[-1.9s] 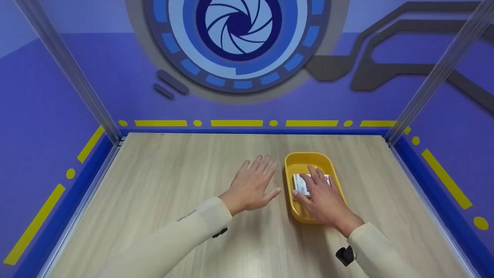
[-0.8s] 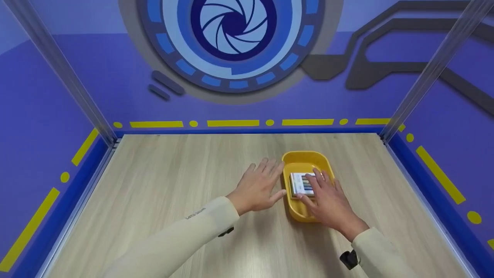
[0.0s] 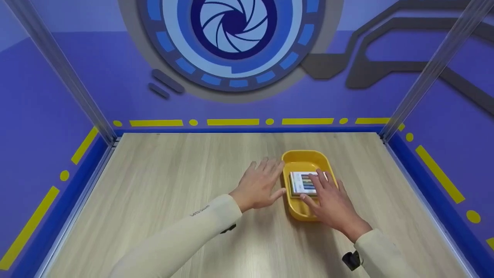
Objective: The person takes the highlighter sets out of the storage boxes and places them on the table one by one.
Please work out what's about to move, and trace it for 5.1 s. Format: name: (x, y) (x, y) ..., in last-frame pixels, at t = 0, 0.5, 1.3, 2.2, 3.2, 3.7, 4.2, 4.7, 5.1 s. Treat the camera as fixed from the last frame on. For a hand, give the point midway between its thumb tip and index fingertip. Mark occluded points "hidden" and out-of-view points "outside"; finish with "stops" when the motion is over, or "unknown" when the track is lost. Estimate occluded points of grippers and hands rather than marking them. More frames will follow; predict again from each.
left hand: (287, 179) (289, 180) (291, 181) (298, 184) (302, 188) stops
right hand: (307, 189) (309, 190) (314, 190) (318, 192) (322, 195) (323, 196) stops

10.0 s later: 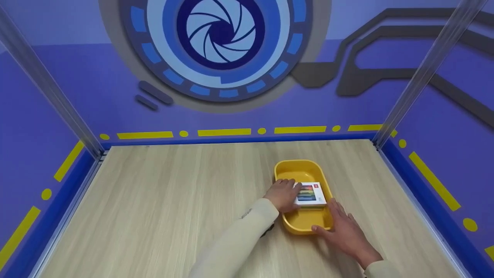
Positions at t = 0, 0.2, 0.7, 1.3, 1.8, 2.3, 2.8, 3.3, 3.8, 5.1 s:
white highlighter set box: (304, 193) (304, 193) (304, 193) (303, 193) (302, 193) (301, 193) (301, 192) (299, 191) (295, 188) (285, 185)
left hand: (303, 198) (304, 198) (305, 199) (303, 198) (302, 197) (301, 197) (301, 197) (299, 196) (295, 193) (286, 190)

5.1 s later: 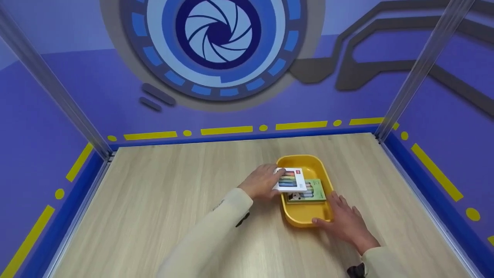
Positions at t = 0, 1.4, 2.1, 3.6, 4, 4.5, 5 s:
white highlighter set box: (286, 180) (276, 176) (269, 176) (259, 173) (256, 174) (255, 177) (253, 178)
left hand: (287, 184) (277, 182) (271, 180) (260, 178) (256, 179) stops

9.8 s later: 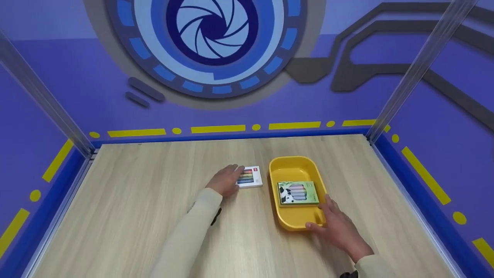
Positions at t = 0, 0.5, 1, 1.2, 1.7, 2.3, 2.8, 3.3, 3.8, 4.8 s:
left hand: (244, 179) (245, 179) (249, 180) (251, 180) (258, 181) (261, 183) (262, 183) (267, 184) (269, 183) (272, 183)

